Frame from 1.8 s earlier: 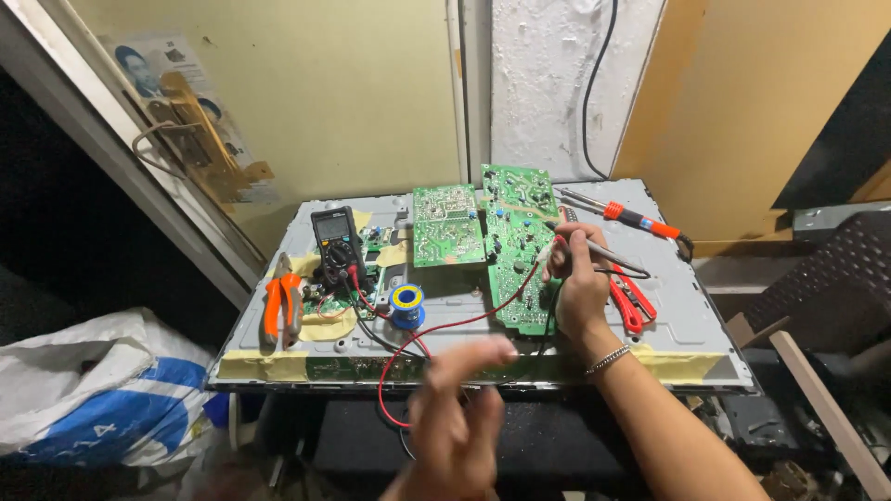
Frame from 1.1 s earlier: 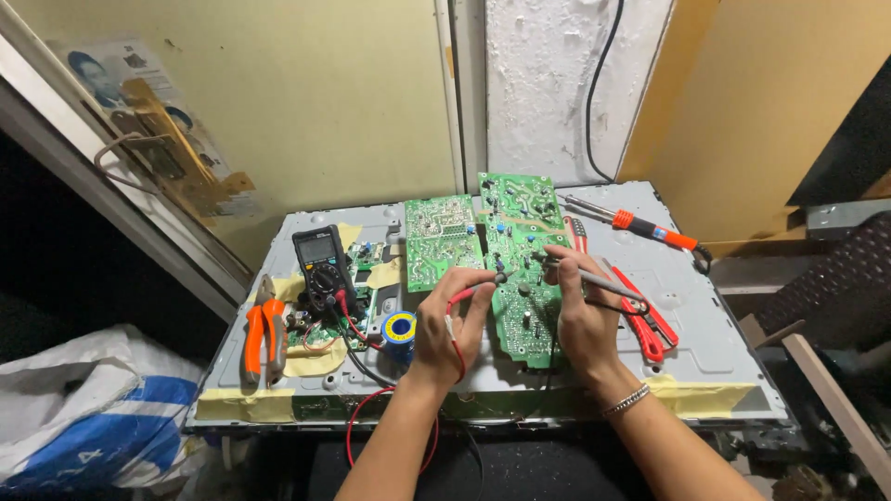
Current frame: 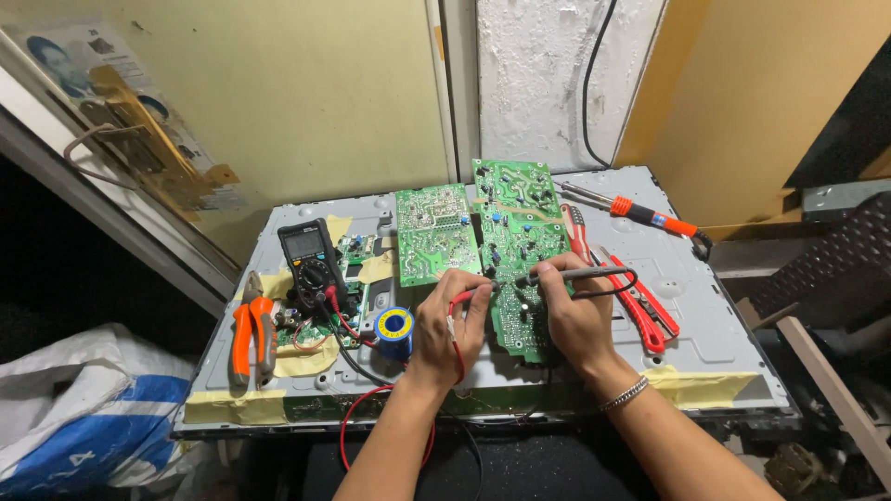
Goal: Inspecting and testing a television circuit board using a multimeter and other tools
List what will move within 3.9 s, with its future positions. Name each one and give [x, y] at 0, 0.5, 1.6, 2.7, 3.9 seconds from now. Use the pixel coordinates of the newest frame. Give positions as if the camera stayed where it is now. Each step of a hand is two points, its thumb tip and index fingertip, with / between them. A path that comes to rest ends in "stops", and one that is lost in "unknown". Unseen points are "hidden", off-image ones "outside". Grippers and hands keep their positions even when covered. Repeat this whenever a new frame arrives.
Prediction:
right hand: [540, 263]/[530, 275] [536, 264]/[529, 274] [536, 264]/[531, 275] [533, 262]/[527, 275] [555, 248]/[546, 267]

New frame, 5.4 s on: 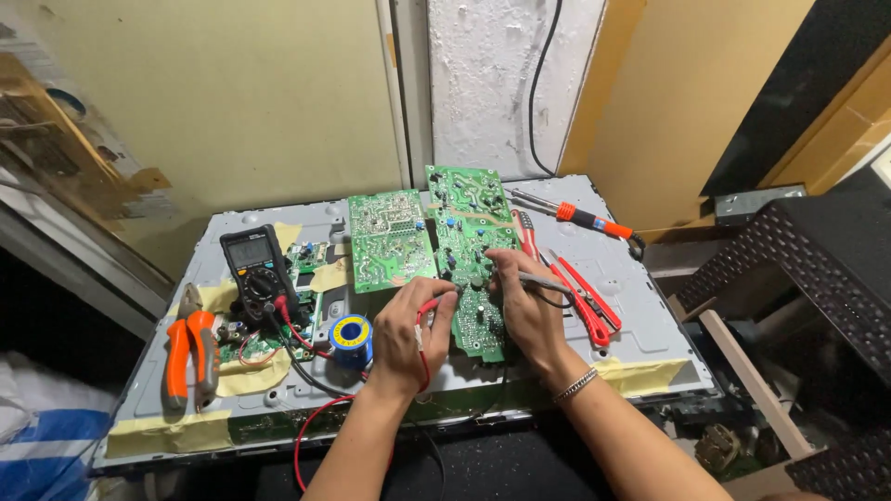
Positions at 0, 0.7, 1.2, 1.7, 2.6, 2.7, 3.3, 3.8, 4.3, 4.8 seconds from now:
black and grey multimeter probe: [532, 280] [542, 273] [543, 274] [543, 275] [521, 303] [521, 306] [543, 291] stops
right hand: [500, 252]/[482, 257] [509, 251]/[497, 276] [511, 251]/[497, 277] [511, 252]/[497, 277] [492, 270]/[493, 287] [490, 274]/[489, 286] [510, 271]/[499, 282] stops

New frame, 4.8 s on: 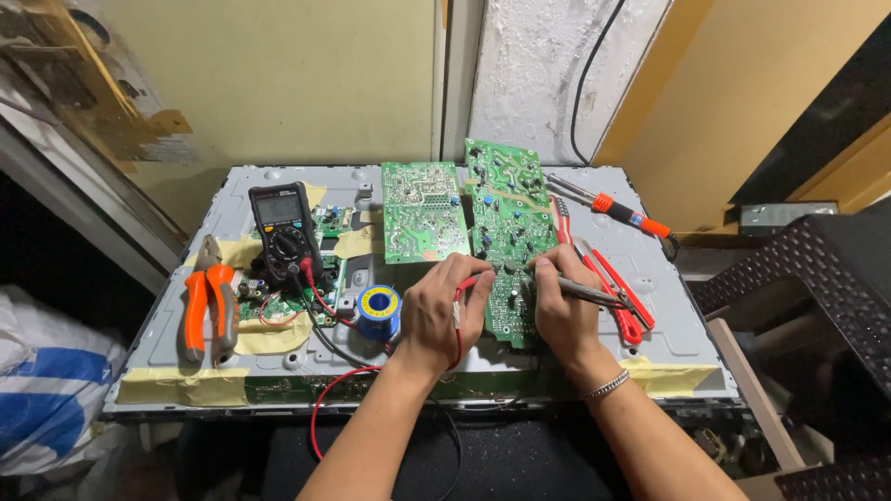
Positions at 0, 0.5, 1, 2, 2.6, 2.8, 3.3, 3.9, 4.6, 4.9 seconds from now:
black and grey multimeter probe: [575, 287] [548, 308] [582, 280] [577, 282] [547, 307] [581, 283] [578, 281] [587, 269] [569, 259] [569, 261]
left hand: [492, 274]/[487, 275] [492, 273]/[487, 274] [498, 276]/[492, 276] [497, 276]/[491, 275] [495, 273]/[488, 274] [497, 277]/[492, 276] [498, 277]/[493, 277] [490, 272]/[489, 267] [486, 267]/[487, 254] [486, 267]/[487, 256]
right hand: [545, 260]/[533, 271] [524, 270]/[522, 282] [548, 253]/[535, 266] [546, 257]/[532, 269] [524, 268]/[524, 283] [546, 254]/[534, 268] [545, 256]/[533, 270] [563, 238]/[550, 260] [543, 246]/[528, 242] [541, 246]/[524, 243]

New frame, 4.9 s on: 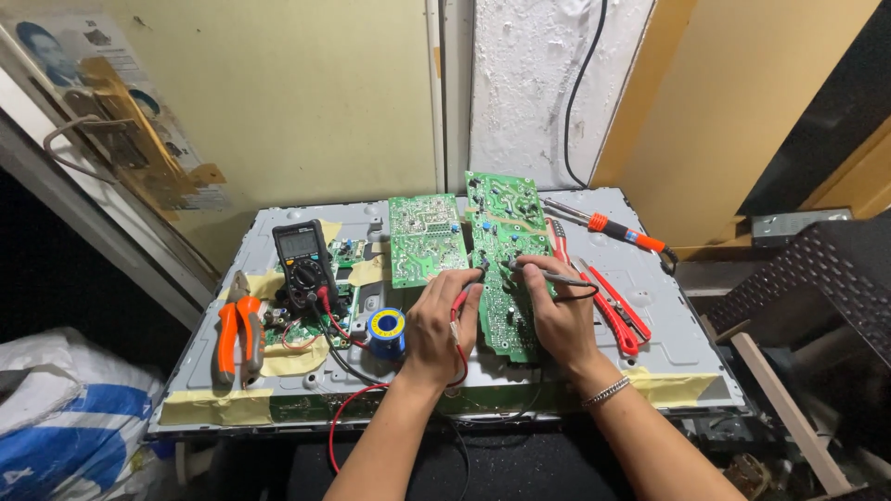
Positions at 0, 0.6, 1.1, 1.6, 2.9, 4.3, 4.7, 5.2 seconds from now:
red multimeter probe: [464, 294] [464, 293] [463, 295] [462, 294] [449, 293] [475, 281] [480, 283] [460, 289]
black and grey multimeter probe: [555, 277] [555, 274] [555, 276] [554, 275] [554, 276] [533, 287] [534, 286] [565, 278]
left hand: [478, 285]/[479, 275] [480, 286]/[481, 275] [477, 286]/[480, 276] [476, 285]/[479, 275] [461, 284]/[464, 284] [478, 300]/[497, 267] [477, 302]/[499, 268] [473, 294]/[474, 261]

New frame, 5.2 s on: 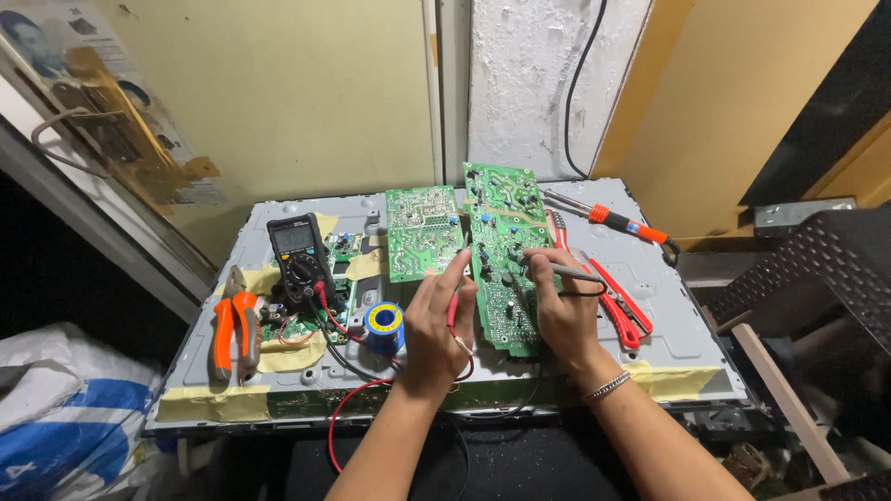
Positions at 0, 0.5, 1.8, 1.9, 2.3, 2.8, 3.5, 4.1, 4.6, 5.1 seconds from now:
black and grey multimeter probe: [565, 270] [561, 287] [553, 287] [552, 287] [553, 278] [558, 272] [559, 274] [558, 275] [561, 272] [569, 274]
left hand: [471, 287]/[472, 254] [483, 286]/[490, 283] stops
right hand: [533, 256]/[520, 255] [525, 265]/[522, 283] [519, 266]/[517, 287] [519, 266]/[516, 287] [521, 258]/[513, 281] [523, 255]/[514, 275] [521, 256]/[511, 274] [521, 258]/[511, 273] [522, 258]/[515, 280] [528, 254]/[517, 274]

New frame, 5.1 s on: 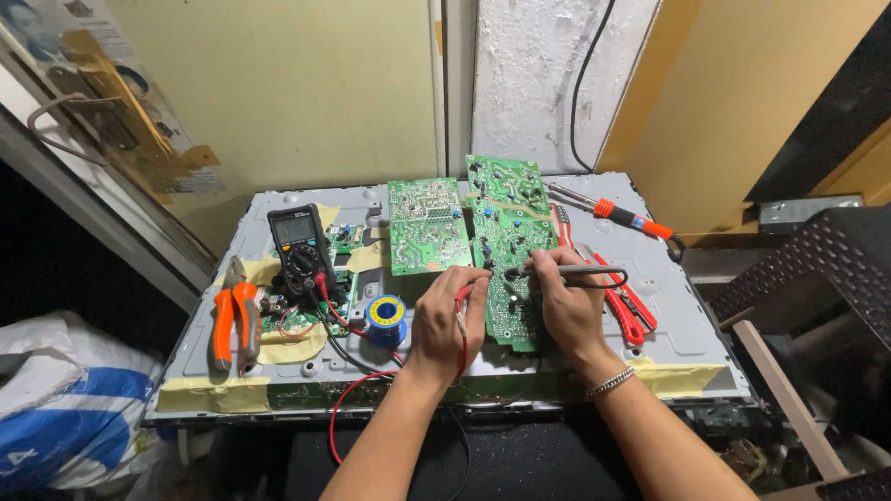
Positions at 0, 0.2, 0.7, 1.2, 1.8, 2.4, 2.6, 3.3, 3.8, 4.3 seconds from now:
right hand: [533, 249]/[521, 269] [541, 244]/[528, 262] [559, 245]/[542, 267] [551, 242]/[537, 264] [549, 240]/[536, 262] [530, 245]/[523, 253] [532, 248]/[524, 245] [531, 249]/[519, 244] stops

